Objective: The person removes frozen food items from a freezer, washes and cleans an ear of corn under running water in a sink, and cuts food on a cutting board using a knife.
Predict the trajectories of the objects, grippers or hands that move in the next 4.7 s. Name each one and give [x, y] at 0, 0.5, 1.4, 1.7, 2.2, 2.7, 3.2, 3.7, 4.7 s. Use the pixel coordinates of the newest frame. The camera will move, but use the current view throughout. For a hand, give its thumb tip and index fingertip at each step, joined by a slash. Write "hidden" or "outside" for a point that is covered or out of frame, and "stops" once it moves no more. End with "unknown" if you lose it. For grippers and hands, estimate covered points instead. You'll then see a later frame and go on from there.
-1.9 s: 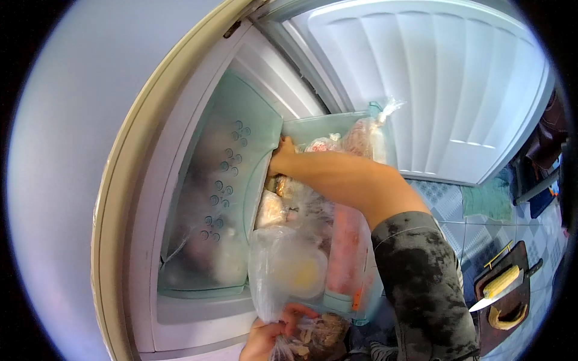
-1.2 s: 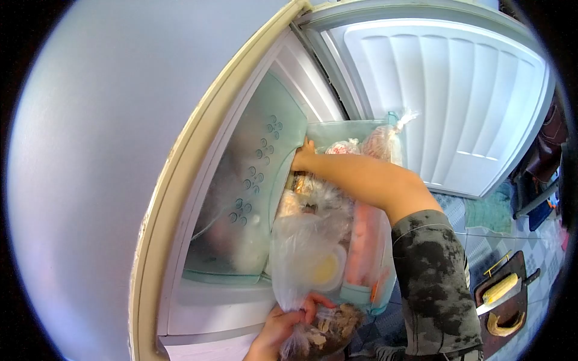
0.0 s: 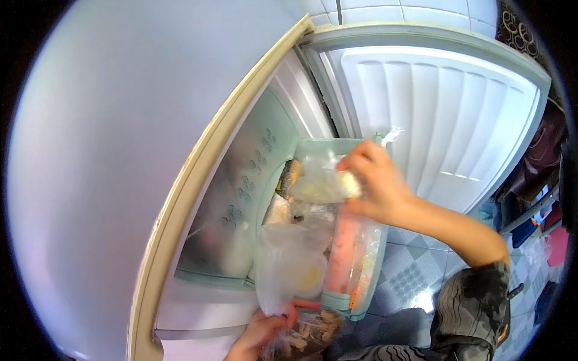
clear bag of brown mushroom slices: [309, 332] [327, 341] [346, 343] [354, 339] [390, 321] [482, 264] [434, 311] [436, 280] [316, 195]
pale corn cob in plastic wrap: [325, 185] [467, 241] [502, 329] [500, 324] [497, 332] stops
left hand: [287, 325]/[287, 325] [295, 343]/[294, 341] [324, 348]/[334, 345] [343, 342]/[358, 335] [384, 330]/[387, 324] [458, 293]/[462, 288] [423, 282]/[430, 272] [439, 266]/[446, 258] [304, 207]/[281, 196]
right hand: [355, 198]/[346, 168] [473, 267]/[493, 245] [490, 332]/[501, 333] [494, 318]/[501, 320] [410, 308]/[404, 299] [416, 343]/[408, 338] [447, 283]/[466, 243] [432, 290]/[447, 280] [325, 190]/[322, 188]

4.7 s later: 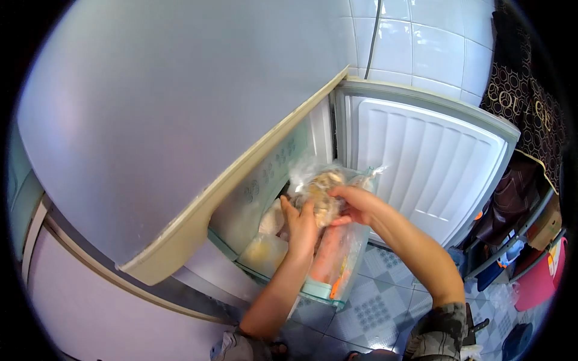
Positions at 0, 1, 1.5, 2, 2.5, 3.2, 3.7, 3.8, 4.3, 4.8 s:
clear bag of brown mushroom slices: [321, 196] [298, 186] stops
small bag of red meat: hidden hidden [328, 167] [355, 169] [327, 148] [322, 185] stops
clear bag of grayish frozen food: [312, 222] [312, 222] [312, 222] [312, 222] [312, 222] [309, 221] [312, 218] [311, 219] [324, 173] [323, 174]
left hand: [309, 203]/[288, 194] [305, 193]/[290, 177] [302, 195]/[284, 185] [353, 170]/[353, 158] [290, 205]/[292, 196] [312, 251]/[298, 247] [314, 252]/[301, 245] [314, 256]/[304, 247] [311, 268]/[311, 249] [320, 268]/[320, 252]
right hand: [329, 192]/[324, 193] [291, 188]/[290, 176] [341, 181]/[337, 166] [367, 180]/[347, 176] [330, 160]/[336, 142] [316, 226]/[314, 201] [307, 214]/[310, 194] [307, 217]/[309, 200] [342, 151]/[344, 150] [341, 151]/[344, 152]

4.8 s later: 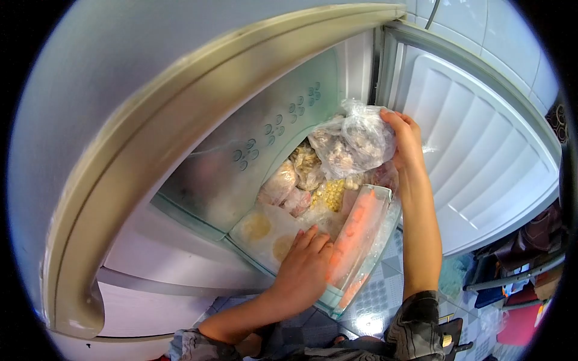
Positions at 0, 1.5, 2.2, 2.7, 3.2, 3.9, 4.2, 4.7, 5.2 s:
clear bag of grayish frozen food: [354, 140] [339, 175] [321, 199] [321, 199] hidden hidden hidden hidden hidden
translucent green freezer drawer: [321, 219] [321, 219] [321, 219] [330, 204] [292, 186] [290, 193] [290, 193] [290, 193] hidden
freezer door: [474, 149] [474, 149] [474, 149] [474, 149] [474, 149] [474, 149] [474, 149] [466, 212] [300, 193]
left hand: [327, 265]/[331, 243] [328, 263]/[330, 247] [347, 275]/[354, 243] [360, 285]/[373, 256] [352, 306]/[363, 283] [316, 333]/[325, 318] [319, 339]/[327, 324] outside outside
right hand: [384, 113]/[385, 114] [350, 134]/[356, 131] [445, 167]/[441, 161] [375, 244]/[363, 240] [294, 196]/[299, 211] [502, 239]/[504, 244] [512, 230]/[507, 228] [468, 306]/[466, 295] [340, 309]/[343, 307]

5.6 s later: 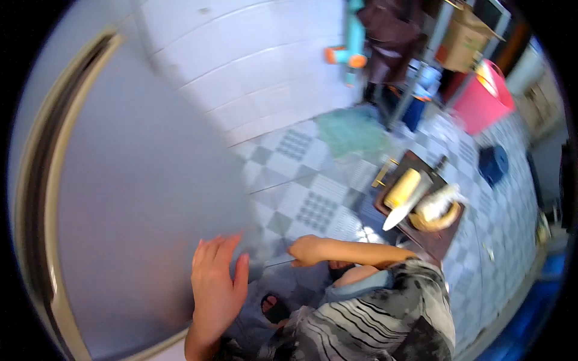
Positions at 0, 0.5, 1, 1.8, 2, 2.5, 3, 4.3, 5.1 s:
pale corn cob in plastic wrap: [438, 202] [438, 202] [438, 202] [429, 208] [435, 204] [472, 290] hidden hidden hidden
yellow corn cob: [403, 188] [403, 188] [403, 188] [411, 184] [407, 179] [355, 242] hidden hidden hidden
left hand: [244, 259]/[237, 237] [363, 265]/[366, 240] [372, 271]/[372, 250] [411, 198]/[401, 182] [408, 193]/[399, 178] [364, 235]/[353, 237] unknown
right hand: [294, 265]/[300, 256] [318, 287]/[318, 280] [340, 302]/[346, 291] [435, 201]/[434, 197] [442, 200]/[437, 195] [475, 306]/[486, 290] unknown

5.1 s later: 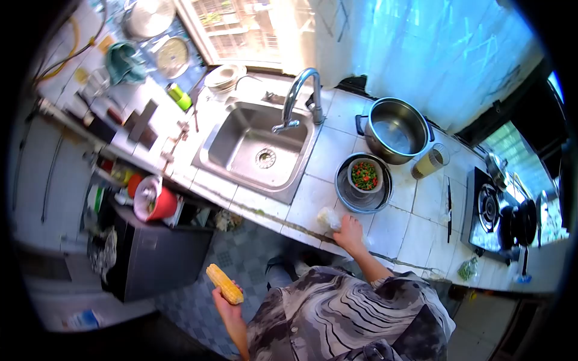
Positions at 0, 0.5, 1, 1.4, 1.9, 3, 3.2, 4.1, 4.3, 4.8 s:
yellow corn cob: [225, 283] [253, 176] [264, 167] [264, 165] [274, 156] [280, 149] [281, 146] [269, 153] [277, 151] [279, 157]
small bowl of chopped chili peppers: [365, 175] [365, 175] [364, 174] [367, 180] [420, 205] [413, 207] stops
left hand: [217, 287]/[226, 280] [244, 168]/[254, 172] [259, 156]/[268, 162] [264, 153]/[273, 159] [274, 147]/[281, 152] [274, 137]/[280, 142] [277, 136]/[282, 141] [260, 139]/[264, 137] [262, 146]/[267, 147] [280, 141]/[277, 141]
right hand: [339, 232]/[345, 221] [324, 205]/[336, 195] [361, 183]/[372, 180] [366, 189]/[373, 187] [415, 216]/[419, 214] [316, 82]/[315, 87] [315, 82]/[314, 87] [272, 134]/[272, 136] [279, 133]/[284, 132] [269, 150]/[271, 155]

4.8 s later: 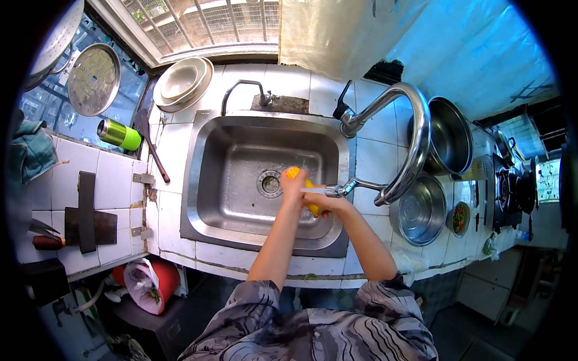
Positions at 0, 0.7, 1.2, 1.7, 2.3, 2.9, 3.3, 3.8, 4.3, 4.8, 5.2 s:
pale corn cob in plastic wrap: [406, 262] [406, 262] [406, 262] [406, 262] [406, 262] [406, 262] [399, 259] [346, 233] [280, 170] [280, 168] [274, 168]
yellow corn cob: [303, 190] [293, 176] [292, 185] [299, 178] [294, 190] [425, 212] [415, 213] stops
left hand: [304, 172]/[296, 169] [294, 162]/[291, 164] [284, 166]/[292, 168] [293, 172]/[305, 173] [283, 167]/[292, 166] [302, 175]/[306, 172] [310, 181]/[312, 178] [351, 220]/[342, 207] [290, 175]/[272, 169] [284, 165]/[263, 161] [276, 159]/[265, 157]
right hand: [303, 200]/[304, 202] [297, 196]/[304, 181] [291, 199]/[298, 172] [303, 186]/[308, 173] [310, 194]/[312, 185] [430, 227]/[440, 218] [415, 270]/[420, 259] [356, 234]/[357, 226] [294, 176]/[293, 174] [290, 189]/[295, 188] [294, 192]/[291, 196]

